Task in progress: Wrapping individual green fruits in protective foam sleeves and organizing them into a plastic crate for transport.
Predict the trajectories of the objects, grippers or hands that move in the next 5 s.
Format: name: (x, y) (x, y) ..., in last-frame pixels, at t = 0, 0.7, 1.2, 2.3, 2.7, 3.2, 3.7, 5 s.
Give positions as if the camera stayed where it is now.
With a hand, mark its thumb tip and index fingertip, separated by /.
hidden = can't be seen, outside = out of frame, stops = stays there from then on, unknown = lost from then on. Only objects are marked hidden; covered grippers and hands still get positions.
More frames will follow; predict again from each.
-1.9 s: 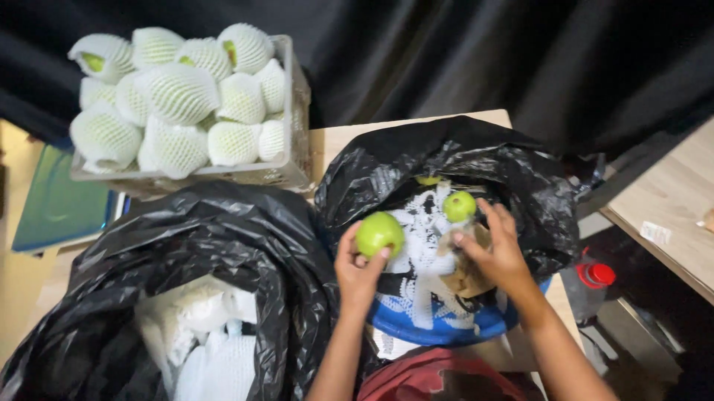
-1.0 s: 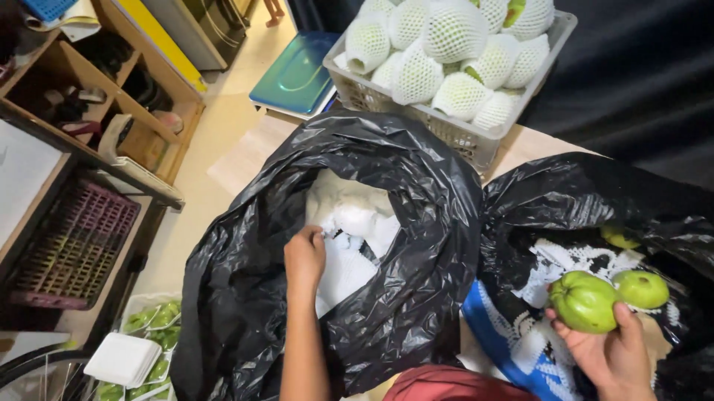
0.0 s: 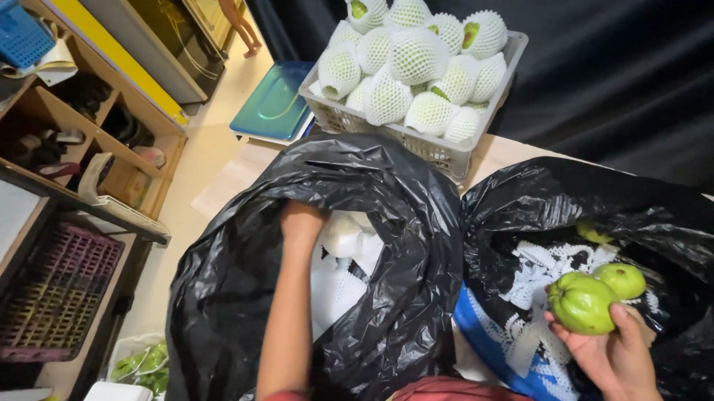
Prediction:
large green guava: (583, 303) (591, 355) (617, 334) (578, 334) (599, 315) (618, 310) (597, 332) (589, 304)
white foam net sleeve: hidden (518, 333) (564, 328) (544, 299) (580, 274) (591, 279) (594, 320) (589, 296)
left hand: (315, 204)/(304, 207) (493, 283)/(483, 266) (524, 286)/(513, 293) (575, 280)/(567, 276) (542, 285)/(546, 269) (618, 337)/(631, 324) (569, 331)/(572, 334) (555, 261)/(598, 279)
right hand: (611, 303)/(572, 280) (625, 353)/(547, 303) (639, 353)/(590, 299) (580, 360)/(611, 286) (617, 342)/(618, 296) (588, 339)/(633, 292) (651, 338)/(608, 297) (587, 324)/(628, 293)

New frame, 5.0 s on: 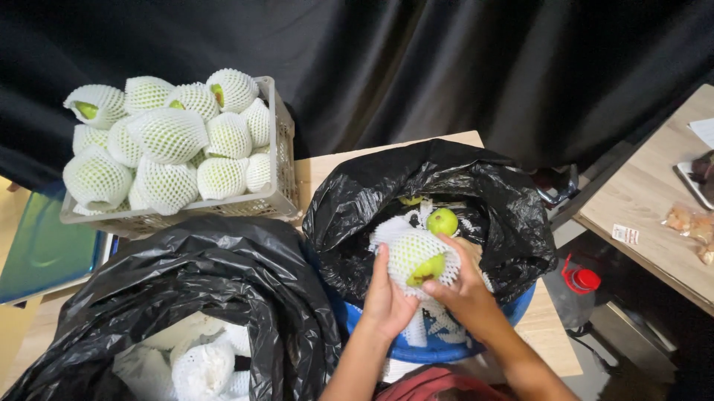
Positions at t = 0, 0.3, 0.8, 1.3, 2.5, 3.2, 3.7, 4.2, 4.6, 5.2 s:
large green guava: (422, 263) (430, 265) (439, 265) (435, 250) (408, 252) (395, 261) (390, 277) (394, 273) (391, 270) (400, 270)
white foam net sleeve: (418, 256) (425, 260) (439, 261) (432, 244) (410, 248) (399, 260) (398, 275) (400, 272) (397, 269) (408, 269)
brown wiping cloth: (470, 251) (470, 251) (470, 251) (470, 251) (470, 251) (470, 251) (461, 263) (442, 270) stops
left hand: (382, 245)/(419, 238) (394, 256)/(370, 243) (433, 260)/(438, 246) (416, 269)/(407, 245) (418, 271)/(380, 232) (372, 259)/(395, 242) (357, 260)/(392, 251) (364, 267)/(392, 251) (378, 282)/(379, 245) (420, 295)/(392, 244)
right hand: (424, 282)/(440, 237) (424, 283)/(436, 237) (425, 277)/(431, 234) (434, 274)/(449, 225) (430, 279)/(441, 234) (476, 265)/(479, 243) (458, 284)/(470, 255) (450, 265)/(447, 253) (451, 265)/(445, 258) (432, 274)/(432, 268)

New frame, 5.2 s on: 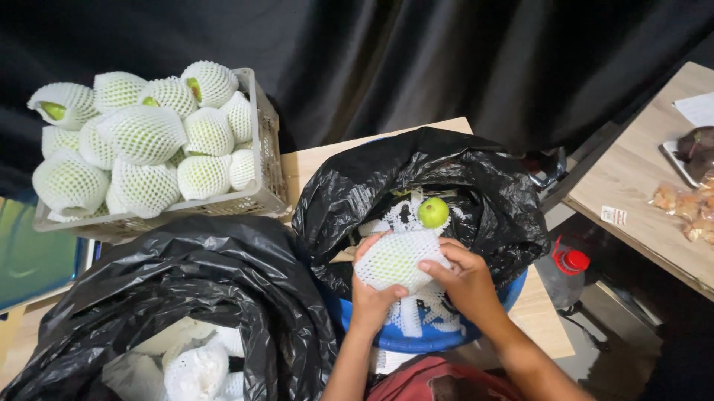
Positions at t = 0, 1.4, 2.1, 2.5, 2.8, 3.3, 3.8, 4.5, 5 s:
large green guava: (389, 263) (382, 246) (397, 229) (392, 226) (391, 223) (385, 213) (391, 223) (395, 225) (389, 222)
white foam net sleeve: (397, 262) (391, 243) (409, 227) (404, 224) (402, 222) (398, 212) (404, 223) (405, 224) (394, 223)
black-handled scissors: hidden (471, 276) (452, 287) (448, 280) (446, 277) (449, 296) (447, 292) (443, 270) (440, 288)
left hand: (408, 288)/(380, 237) (385, 247)/(372, 222) (414, 243)/(390, 205) (410, 238)/(387, 200) (407, 234)/(387, 196) (399, 225)/(380, 188) (407, 237)/(387, 196) (410, 242)/(393, 197) (402, 240)/(381, 195)
right hand: (422, 266)/(421, 259) (480, 303)/(472, 299) (459, 335)/(439, 296) (456, 317)/(442, 307) (451, 306)/(440, 310) (450, 336)/(441, 326) (442, 321)/(435, 305) (437, 290)/(442, 306) (429, 314)/(427, 306)

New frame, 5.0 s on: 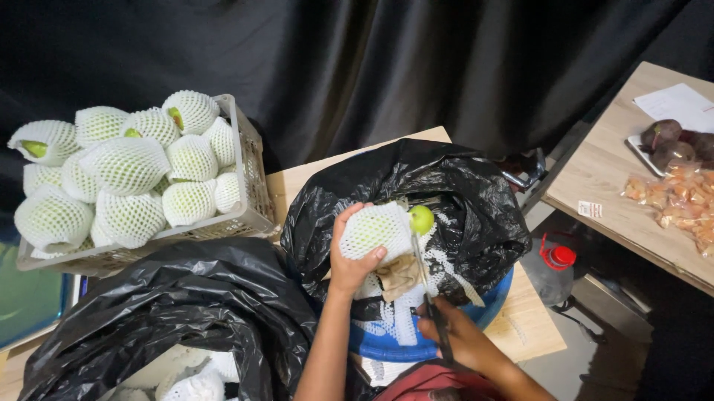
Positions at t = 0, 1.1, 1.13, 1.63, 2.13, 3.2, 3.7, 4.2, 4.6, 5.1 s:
large green guava: (371, 234) (375, 238) (375, 238) (365, 239) (371, 245) (17, 91) (91, 128) (80, 124) stops
white foam net sleeve: (376, 234) (381, 238) (381, 238) (372, 239) (375, 245) (19, 87) (91, 125) (81, 123) stops
round green guava: hidden hidden hidden hidden hidden (365, 205) hidden hidden hidden (390, 203)
black-handled scissors: (428, 295) hidden hidden (466, 256) (447, 232) hidden hidden (378, 240) (417, 224) (417, 224)
left hand: (384, 250)/(362, 208) (392, 258)/(373, 211) (391, 257)/(372, 210) (375, 252)/(362, 211) (379, 258)/(369, 213) (22, 75)/(3, 112) (82, 111)/(56, 135) (37, 76)/outside (372, 218)/(371, 209) (395, 198)/(391, 197)
right hand: (420, 321)/(418, 314) (419, 305)/(433, 318) (419, 305)/(433, 319) (427, 304)/(419, 311) (416, 295)/(426, 305) unknown

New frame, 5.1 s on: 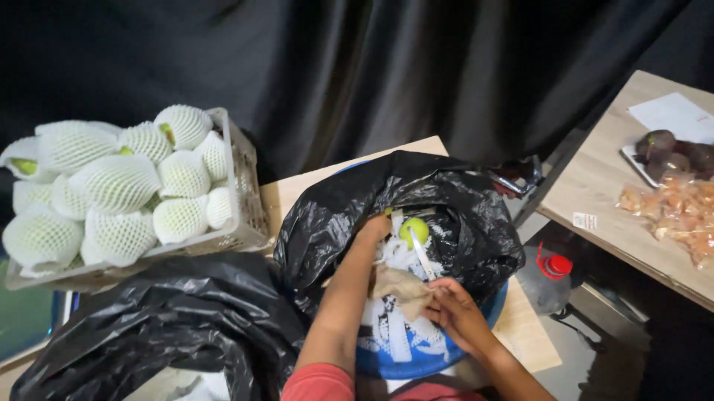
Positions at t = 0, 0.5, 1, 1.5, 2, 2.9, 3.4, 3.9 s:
round green guava: (387, 213) (391, 220) (408, 238) (431, 263) (429, 271) (419, 271) (408, 254) (397, 265)
brown wiping cloth: (402, 290) (432, 280) (409, 261) (435, 233) (453, 240) (434, 262) (441, 260) hidden
left hand: (392, 208)/(388, 207) (403, 229)/(393, 227) (427, 279)/(408, 232) (445, 289)/(411, 243) (412, 269)/(426, 248) (439, 295)/(410, 253) (418, 276)/(383, 245) (384, 302)/(353, 264)
right hand: (437, 290)/(431, 288) (465, 259)/(451, 259) (404, 248)/(399, 223) (438, 219)/(412, 223) (455, 225)/(436, 237) (437, 249)/(419, 244) (448, 247)/(424, 241) (409, 276)/(392, 243)

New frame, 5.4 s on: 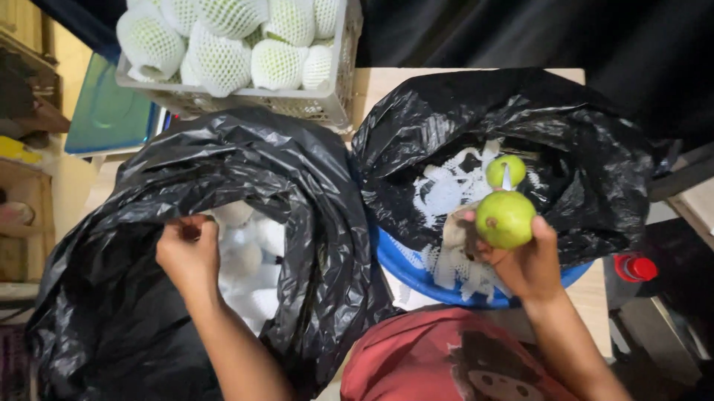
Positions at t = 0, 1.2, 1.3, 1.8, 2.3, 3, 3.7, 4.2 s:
round green guava: (505, 219) (504, 241) (509, 247) (554, 244) (510, 234) (529, 250) (511, 243) (500, 231)
white foam net sleeve: hidden (436, 278) (463, 267) (478, 270) (511, 337) (517, 225) (515, 226) (503, 228)
brown wiping cloth: (457, 231) (501, 215) (505, 213) (508, 214) (487, 221) (498, 282) stops
left hand: (206, 221)/(202, 224) (414, 232)/(411, 217) (446, 228)/(440, 219) (478, 239)/(477, 236) (539, 279)/(540, 277) (485, 242)/(479, 228) (504, 230)/(507, 216) (515, 254)/(485, 195)
right hand: (543, 211)/(490, 197) (541, 247)/(477, 207) (548, 255)/(488, 208) (605, 246)/(538, 210) (532, 246)/(521, 222) (543, 253)/(547, 231) (501, 257)/(524, 216) (523, 236)/(526, 208)

